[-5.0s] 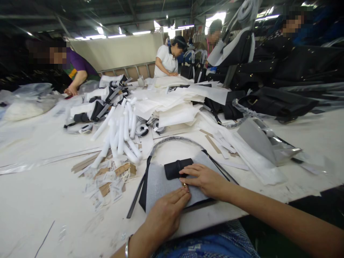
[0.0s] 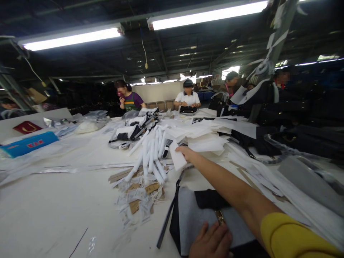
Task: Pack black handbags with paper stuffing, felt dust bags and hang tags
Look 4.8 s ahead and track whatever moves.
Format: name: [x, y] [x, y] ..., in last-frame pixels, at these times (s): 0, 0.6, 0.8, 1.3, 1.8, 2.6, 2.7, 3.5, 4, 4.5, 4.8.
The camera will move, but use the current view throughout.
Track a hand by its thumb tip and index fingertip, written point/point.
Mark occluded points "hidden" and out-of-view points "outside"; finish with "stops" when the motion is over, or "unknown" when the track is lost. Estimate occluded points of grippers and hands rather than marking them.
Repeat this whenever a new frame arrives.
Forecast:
flat white foam pad: [177, 155] [226, 222] [226, 223] [226, 223] [226, 219] [228, 222] [228, 222] [228, 222] [228, 222] [223, 217] [222, 216]
white foam roll: hidden hidden hidden hidden hidden hidden hidden [193, 167] [188, 159] outside [257, 251]
left hand: [233, 253]/[230, 235] [229, 250]/[231, 243] [230, 251]/[232, 244] [235, 256]/[230, 243] [232, 246]/[230, 242] [225, 240]/[229, 222] [226, 240]/[228, 222] [226, 228]/[228, 221] [230, 239]/[229, 220] [221, 233]/[231, 217] [232, 250]/[230, 214]
right hand: [171, 150]/[172, 150] [230, 234]/[211, 222] [231, 235]/[211, 220] [236, 240]/[209, 216] [227, 241]/[211, 220] [208, 182]/[203, 184] [186, 177]/[183, 176] [215, 168]/[209, 167] [208, 168]/[202, 159] outside/[294, 257] outside/[253, 247]

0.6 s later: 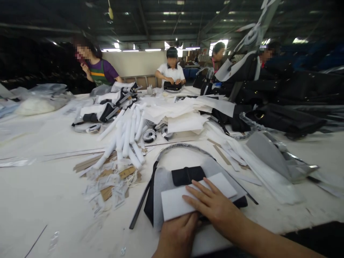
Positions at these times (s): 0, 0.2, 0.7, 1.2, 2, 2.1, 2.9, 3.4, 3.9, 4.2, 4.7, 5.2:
white foam roll: hidden hidden hidden hidden hidden hidden [171, 148] [166, 140] [218, 233] [221, 217] hidden hidden
left hand: [198, 222]/[201, 213] [199, 222]/[201, 214] [202, 226]/[200, 213] [201, 219]/[200, 214] [195, 211]/[201, 195] [197, 210]/[200, 195] [197, 202]/[200, 194] [200, 209]/[201, 193] [193, 206]/[203, 191] [201, 219]/[203, 189] [188, 211]/[206, 197] [214, 210]/[220, 194]
right hand: [201, 206]/[185, 198] [201, 206]/[184, 197] [205, 209]/[183, 194] [198, 211]/[184, 197] [184, 163]/[178, 165] [162, 160]/[159, 159] [193, 148]/[187, 146] [186, 148]/[180, 139] [267, 227]/[250, 218] [233, 222]/[219, 215] [229, 211]/[220, 198] [231, 211]/[222, 199]

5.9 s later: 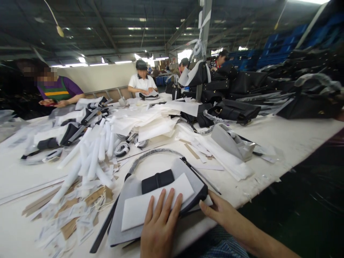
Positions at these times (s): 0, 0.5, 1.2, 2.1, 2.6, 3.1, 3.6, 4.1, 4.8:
black handbag with protective sheet: [160, 199] [155, 195] [147, 187] [144, 189] [160, 191] [162, 195] stops
flat white foam pad: [158, 202] [151, 201] [136, 192] [136, 190] [159, 193] [164, 198] stops
white foam roll: [180, 216] [177, 209] [158, 196] [150, 208] hidden hidden hidden hidden hidden
translucent plastic strip: hidden hidden [218, 166] hidden hidden [167, 161] [159, 161] [156, 161] [169, 204]
left hand: [174, 213]/[181, 196] [166, 209]/[174, 192] [151, 201]/[151, 181] [151, 200]/[154, 181] [177, 204]/[182, 191] [183, 203]/[186, 191] [181, 203]/[185, 191] [182, 201]/[185, 190] [181, 209]/[183, 193]
right hand: [199, 199]/[192, 188] [194, 191]/[187, 184] [224, 155]/[224, 157] unknown

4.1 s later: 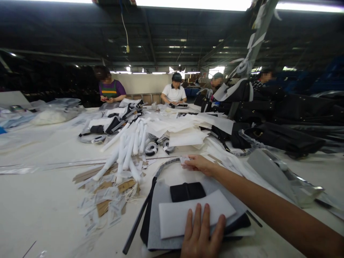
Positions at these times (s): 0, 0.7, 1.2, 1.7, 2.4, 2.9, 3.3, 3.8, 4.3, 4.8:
translucent plastic strip: [187, 171] [211, 225] [211, 227] [205, 193] [190, 168] [189, 167] [189, 166] [189, 168] [191, 174] [206, 189]
left hand: [217, 227]/[224, 216] [218, 237]/[221, 218] [216, 240]/[221, 219] [217, 237]/[225, 217] [218, 226]/[223, 215] [218, 223]/[223, 214] [219, 224]/[224, 215] [219, 225]/[223, 215] [216, 227]/[223, 216] [213, 231]/[217, 216]
right hand: [181, 161]/[181, 161] [216, 205]/[211, 203] [203, 208]/[200, 209] [195, 169]/[194, 172] [188, 160]/[189, 160] [187, 152]/[187, 154] [190, 155]/[187, 156] [190, 154]/[190, 154] [194, 163]/[195, 164] [219, 200]/[215, 205]

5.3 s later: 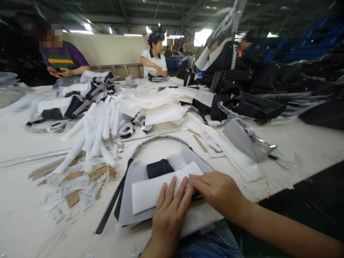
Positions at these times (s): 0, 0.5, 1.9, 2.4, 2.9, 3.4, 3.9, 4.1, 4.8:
translucent plastic strip: [179, 166] [182, 169] [195, 226] [206, 250] [204, 238] [212, 256] [212, 241] [199, 203] [191, 181]
right hand: [195, 186]/[189, 184] [183, 171]/[176, 169] [204, 228]/[194, 224] outside/[207, 257] [221, 257]/[210, 253] [215, 253]/[203, 244] [216, 232]/[202, 227] [204, 197]/[190, 195] [190, 180]/[190, 183]

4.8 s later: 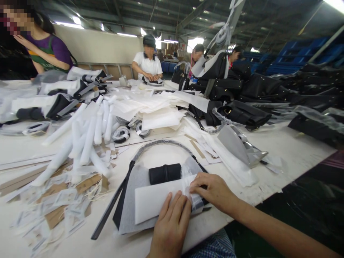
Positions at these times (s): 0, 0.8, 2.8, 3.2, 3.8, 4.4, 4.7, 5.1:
right hand: [191, 188]/[190, 191] [191, 176]/[192, 174] [278, 168]/[273, 169] [298, 191]/[280, 186] [202, 203]/[208, 194] [189, 188]/[191, 181] [187, 188]/[189, 181] [185, 185]/[191, 170]

